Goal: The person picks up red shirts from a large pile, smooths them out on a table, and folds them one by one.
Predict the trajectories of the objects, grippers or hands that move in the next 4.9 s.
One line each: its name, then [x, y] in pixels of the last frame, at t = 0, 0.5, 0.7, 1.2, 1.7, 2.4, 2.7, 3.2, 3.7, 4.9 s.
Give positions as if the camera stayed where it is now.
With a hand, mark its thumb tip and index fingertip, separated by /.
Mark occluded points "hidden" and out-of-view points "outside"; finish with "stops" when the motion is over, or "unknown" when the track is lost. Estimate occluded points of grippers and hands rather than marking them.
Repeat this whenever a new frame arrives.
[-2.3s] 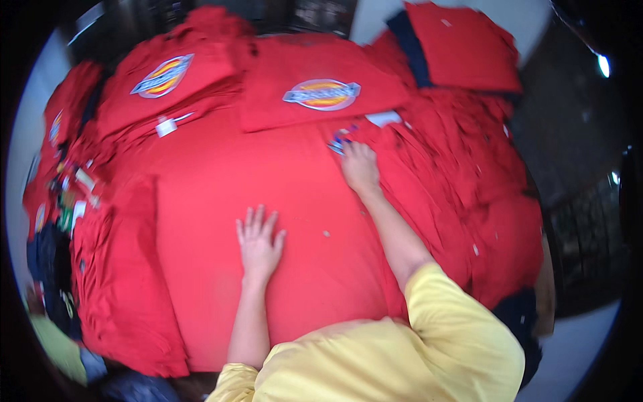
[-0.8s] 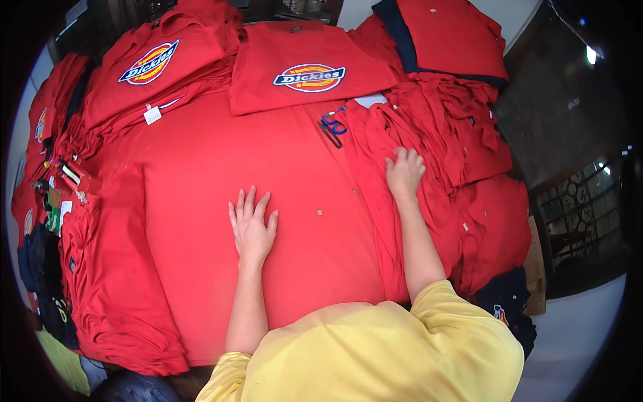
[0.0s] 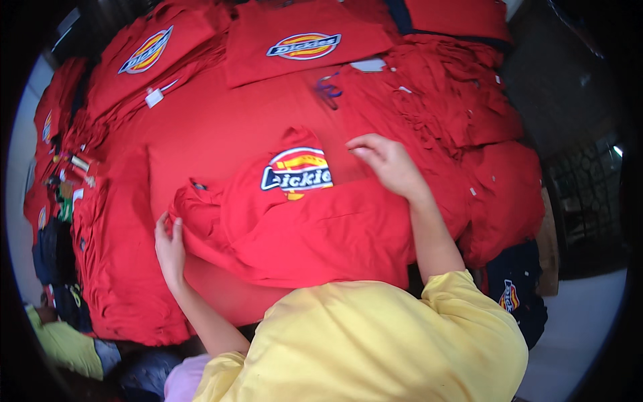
red Dickies tank top: [296, 216] [265, 229] [259, 227] [269, 236] [270, 240] [279, 223] [280, 213] [264, 188] [289, 227] [283, 318]
left hand: [175, 220]/[166, 214] [216, 183]/[207, 193] [194, 190]/[194, 194] [165, 203]/[167, 184] [156, 208]/[159, 200] [148, 213]/[158, 215] [158, 206]/[169, 203] [138, 210]/[135, 195] [194, 245]/[188, 227] [255, 325]/[242, 325]
right hand: [358, 151]/[352, 145] [255, 171]/[256, 161] [270, 202]/[259, 192] [276, 259]/[294, 253] [248, 222]/[250, 217] [303, 155]/[300, 148] [313, 145]/[316, 135] [362, 110]/[343, 105] [348, 192]/[347, 178] [328, 334]/[308, 326]

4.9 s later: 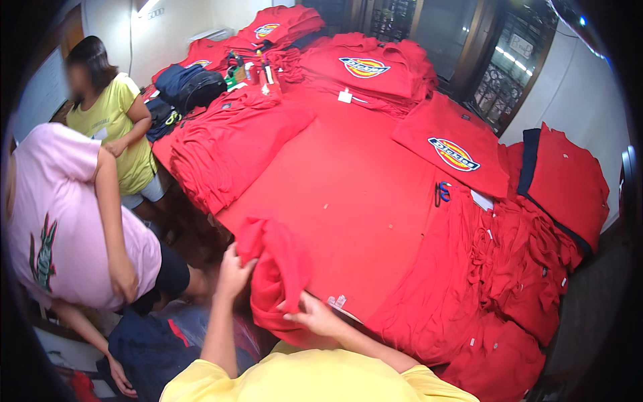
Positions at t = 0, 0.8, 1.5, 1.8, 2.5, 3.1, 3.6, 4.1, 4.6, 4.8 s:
red Dickies tank top: [276, 276] [304, 320] [312, 291] [323, 212] [329, 223] [330, 225] [325, 225] stops
left hand: [256, 260]/[248, 252] [210, 303]/[217, 285] [131, 230]/[137, 213] [264, 128]/[268, 125] [311, 151]/[311, 145] [317, 151]/[311, 148] [304, 165]/[309, 159] [301, 165]/[305, 157] [321, 183]/[318, 161] [320, 180]/[318, 161]
right hand: [286, 315]/[283, 298] [412, 325]/[381, 311] [493, 332]/[492, 317] [430, 173]/[423, 168] [404, 181]/[412, 178] [404, 175]/[410, 179] [378, 221]/[384, 212] [371, 227]/[384, 213] [333, 225]/[345, 204] unknown

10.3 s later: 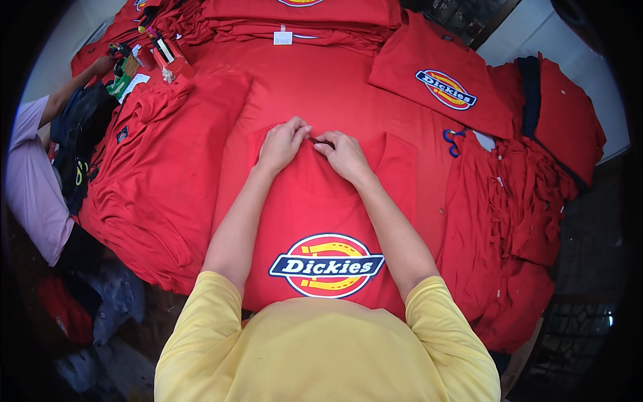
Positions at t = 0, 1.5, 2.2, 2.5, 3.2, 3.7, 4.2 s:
red Dickies tank top: [327, 231] [326, 234] [333, 247] [332, 249] [337, 257] stops
black thread snips: [321, 142] [445, 151] stops
left hand: [307, 127]/[302, 129] [248, 253]/[234, 245] [305, 272]/[302, 272] [287, 284]/[293, 272] [292, 287]/[284, 281] [348, 304]/[347, 278] [334, 296]/[333, 272]
right hand: [318, 145]/[320, 141] [417, 242]/[424, 238] [370, 257]/[375, 250] [339, 275]/[325, 264] [378, 272]/[377, 262] [364, 288]/[356, 274] [366, 290]/[358, 269]

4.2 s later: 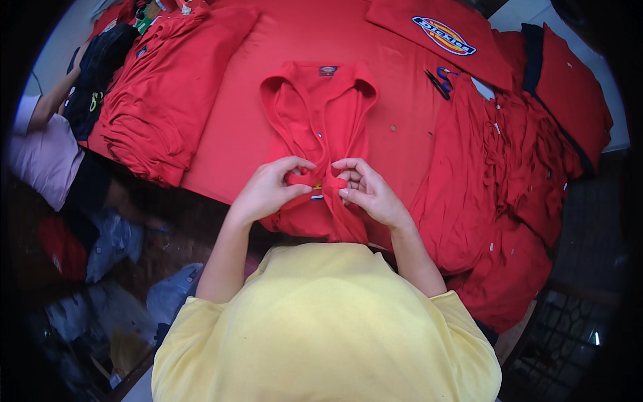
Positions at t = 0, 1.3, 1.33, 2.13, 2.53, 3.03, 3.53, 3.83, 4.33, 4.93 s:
red Dickies tank top: [320, 156] [321, 163] [322, 164] [328, 169] [322, 170] [308, 169] [307, 178] [299, 123] [312, 122] [322, 131]
left hand: [308, 191]/[310, 167] [311, 183]/[316, 173] [310, 183]/[316, 173] [331, 188]/[337, 179] [332, 198]/[331, 179] [318, 200]/[314, 189] [122, 146]/[120, 131] [220, 91]/[195, 62] [241, 215]/[230, 190] [223, 202]/[220, 195]
right hand: [342, 191]/[335, 168] [328, 190]/[327, 182] [328, 189]/[327, 182] [354, 191]/[346, 177] [342, 196]/[340, 181] [335, 195]/[334, 179] [525, 120]/[524, 114] [432, 90]/[435, 74] [399, 199]/[405, 185] [428, 200]/[434, 190]

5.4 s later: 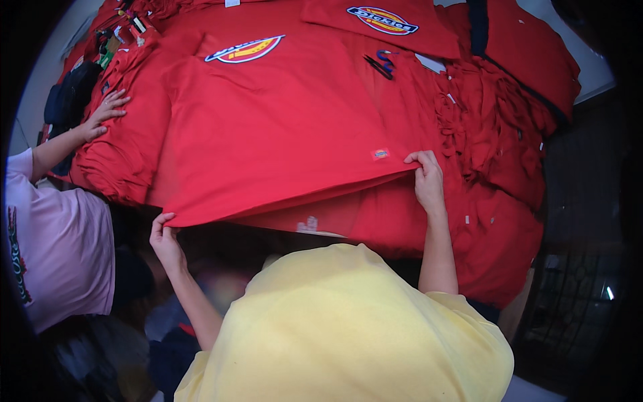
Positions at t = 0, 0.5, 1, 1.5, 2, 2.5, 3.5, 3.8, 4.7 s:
red Dickies tank top: [276, 131] [294, 145] [302, 146] [300, 145] [288, 145] [237, 231] [257, 94] [256, 90] [256, 101]
left hand: [169, 221]/[170, 214] [221, 258]/[212, 247] [372, 211]/[368, 192] [371, 211]/[370, 195] [207, 229]/[202, 229] [80, 253]/[73, 235] [189, 158]/[204, 141] [189, 173]/[194, 164] [180, 160]/[174, 158]
right hand: [420, 171]/[410, 161] [398, 174]/[395, 170] [374, 179]/[374, 176] [416, 162]/[410, 172] [395, 160]/[403, 156] [538, 205]/[533, 204] [320, 137]/[303, 118] [345, 165]/[342, 156] [364, 149]/[370, 145]

